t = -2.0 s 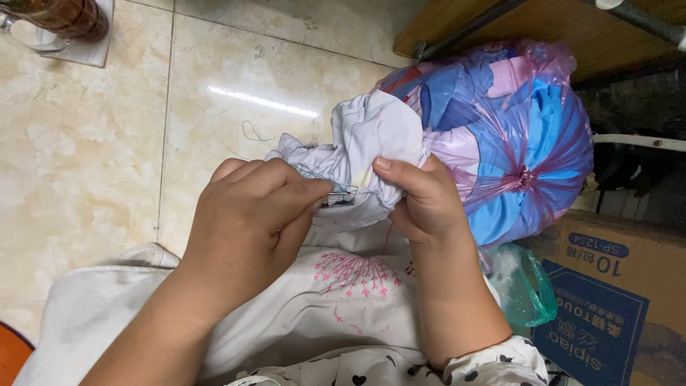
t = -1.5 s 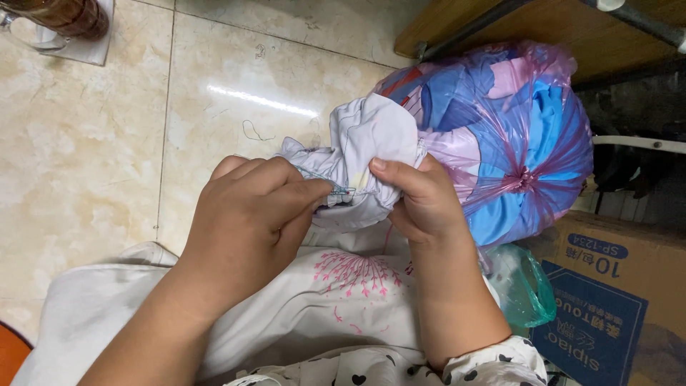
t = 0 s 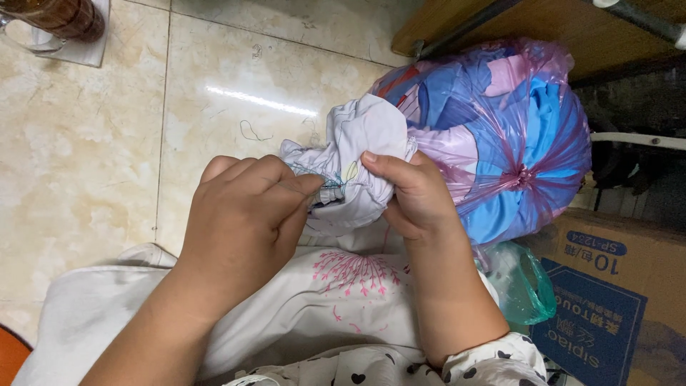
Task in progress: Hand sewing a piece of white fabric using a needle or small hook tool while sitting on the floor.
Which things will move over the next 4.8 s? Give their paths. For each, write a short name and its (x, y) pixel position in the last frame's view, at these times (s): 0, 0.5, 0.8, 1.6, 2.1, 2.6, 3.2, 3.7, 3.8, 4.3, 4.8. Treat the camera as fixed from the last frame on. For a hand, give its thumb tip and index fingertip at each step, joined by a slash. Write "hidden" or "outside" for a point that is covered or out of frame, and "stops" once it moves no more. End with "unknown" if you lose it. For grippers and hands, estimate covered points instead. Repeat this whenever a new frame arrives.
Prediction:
small cream-handled hook tool: (323, 187) (329, 190) (325, 189) (324, 184) (313, 185) (301, 185) (329, 188) (328, 182) (327, 182) (326, 190) (327, 184)
left hand: (312, 190)/(307, 204) (313, 194)/(328, 189) (316, 189)/(326, 184) (313, 187)/(324, 181) (309, 251)/(320, 255) (296, 192)/(308, 178) (308, 188)/(324, 186) (309, 183)/(324, 180) (308, 182)/(323, 180) (314, 192)/(327, 187) (307, 185)/(322, 182)

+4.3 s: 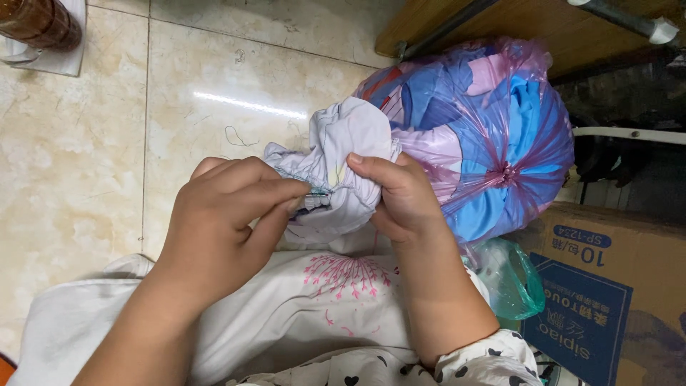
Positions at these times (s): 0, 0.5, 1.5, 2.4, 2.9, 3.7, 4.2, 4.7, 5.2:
white gathered fabric piece: (338, 170) (339, 169) (338, 170) (336, 168) (329, 175) (307, 158) (308, 171) (320, 165) (334, 167)
small cream-handled hook tool: (308, 195) (309, 189) (304, 195) (310, 193) (317, 202) (357, 224) (136, 133) (262, 187) (257, 175)
left hand: (296, 197)/(308, 193) (289, 191)/(304, 187) (299, 196)/(312, 194) (293, 190)/(307, 189) (303, 205)/(319, 202) (338, 223)/(352, 218) (172, 151)/(166, 128) (297, 189)/(291, 200) (280, 182)/(275, 162)
right hand: (350, 162)/(337, 141) (352, 161)/(339, 141) (351, 162)/(336, 141) (348, 163)/(335, 145) (336, 170)/(326, 153) (294, 186)/(300, 186) (315, 170)/(311, 148) (310, 214)/(300, 144) (346, 198)/(339, 142)

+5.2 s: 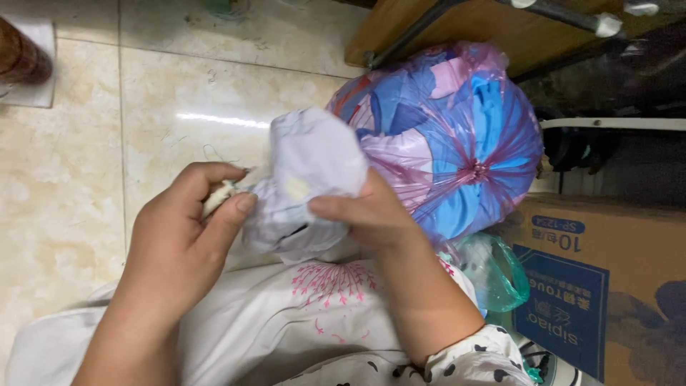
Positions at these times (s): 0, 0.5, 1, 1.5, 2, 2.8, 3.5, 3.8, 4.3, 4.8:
white gathered fabric piece: (302, 180) (315, 170) (312, 172) (311, 172) (309, 175) (284, 188) (315, 168) stops
small cream-handled hook tool: (223, 194) (285, 202) (284, 200) (284, 197) (290, 207) (290, 209) (290, 210) (290, 209) (281, 200) (280, 200)
left hand: (246, 199)/(241, 180) (258, 222)/(282, 196) (257, 215)/(281, 193) (257, 215)/(279, 193) (266, 217)/(289, 206) (29, 186)/(43, 184) (263, 222)/(285, 206) (259, 221)/(286, 206) (252, 213)/(274, 198) (252, 210)/(275, 198)
right hand: (314, 209)/(306, 156) (331, 183)/(318, 145) (325, 184)/(314, 147) (323, 183)/(313, 145) (313, 185)/(305, 157) (289, 212)/(280, 184) (321, 197)/(316, 149) (324, 188)/(322, 144) stops

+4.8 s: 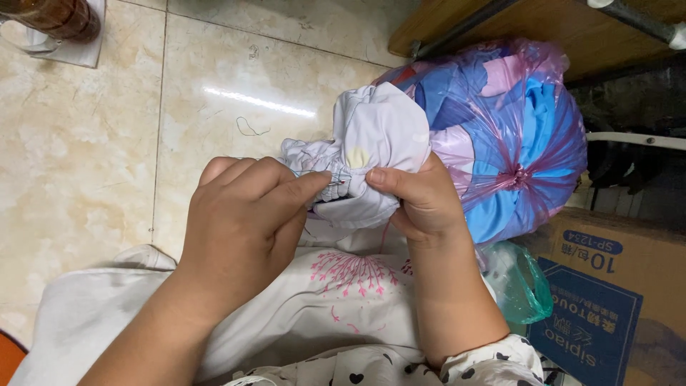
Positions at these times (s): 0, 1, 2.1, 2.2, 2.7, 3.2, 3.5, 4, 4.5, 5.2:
white gathered fabric piece: (362, 155) (344, 156) (364, 148) (369, 149) (369, 152) (365, 153) (362, 154) stops
left hand: (300, 190)/(327, 181) (333, 226)/(357, 224) (301, 193)/(328, 181) (302, 194)/(329, 180) (303, 193)/(330, 183) (299, 194)/(331, 183) (301, 192)/(331, 183) (287, 215)/(308, 202) (297, 188)/(326, 179) (301, 187)/(326, 179)
right hand: (368, 179)/(367, 130) (337, 181)/(340, 156) (370, 170)/(371, 129) (376, 170)/(376, 132) (377, 170)/(380, 126) (375, 174)/(377, 131) (372, 174)/(375, 125) (363, 164)/(365, 129) stops

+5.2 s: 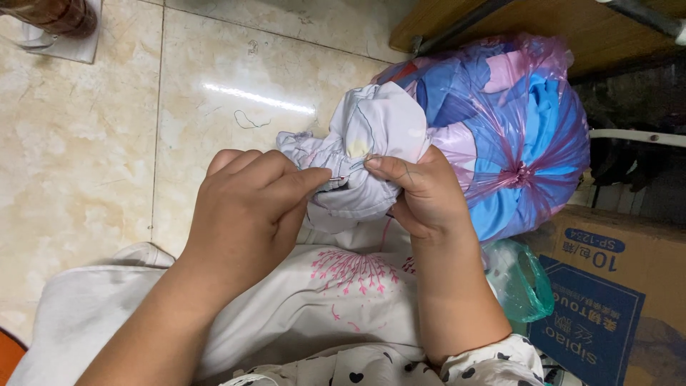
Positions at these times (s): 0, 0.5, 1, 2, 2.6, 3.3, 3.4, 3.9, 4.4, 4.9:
white gathered fabric piece: (361, 153) (353, 153) (344, 156) (345, 158) (351, 157) stops
small cream-handled hook tool: (331, 179) (332, 193) (309, 178) (283, 158) (311, 185) (312, 183) (312, 183) (318, 185) (311, 185) (320, 192)
left hand: (303, 186)/(329, 178) (314, 195)/(340, 186) (319, 187)/(322, 165) (281, 167)/(289, 150) (304, 192)/(314, 178) (301, 187)/(313, 179) (303, 186)/(312, 178) (310, 188)/(318, 182) (303, 186)/(311, 181) (310, 194)/(320, 190)
right hand: (368, 165)/(368, 130) (355, 171)/(353, 134) (333, 180)/(334, 144) (354, 168)/(349, 127) (361, 166)/(354, 129) stops

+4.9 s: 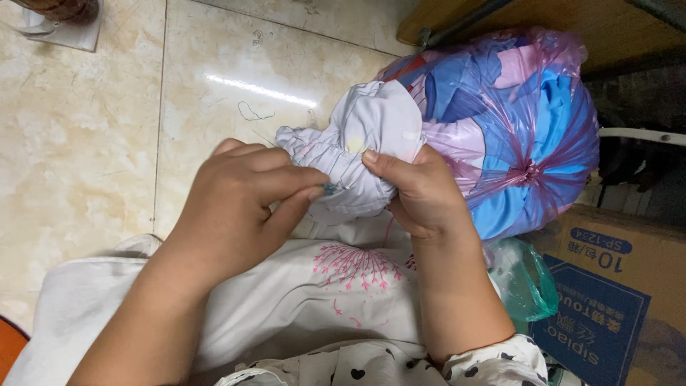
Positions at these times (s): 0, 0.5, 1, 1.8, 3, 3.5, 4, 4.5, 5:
white gathered fabric piece: (356, 151) (362, 151) (361, 151) (358, 155) (360, 156) (367, 155) stops
small cream-handled hook tool: (326, 188) (316, 178) (319, 177) (307, 183) (277, 170) (301, 182) (333, 184) (291, 179) (288, 180)
left hand: (315, 190)/(326, 186) (309, 178)/(315, 172) (311, 178)/(317, 175) (332, 195)/(331, 196) (301, 176)/(297, 151) (307, 197)/(322, 176) (314, 188)/(338, 171) (302, 182)/(331, 166) (301, 185)/(333, 173)
right hand: (366, 159)/(362, 125) (372, 155)/(363, 126) (370, 155)/(362, 124) (349, 177)/(341, 147) (359, 192)/(356, 140) (372, 183)/(368, 127) (376, 178)/(375, 117) (374, 178)/(374, 123) (384, 164)/(377, 123)

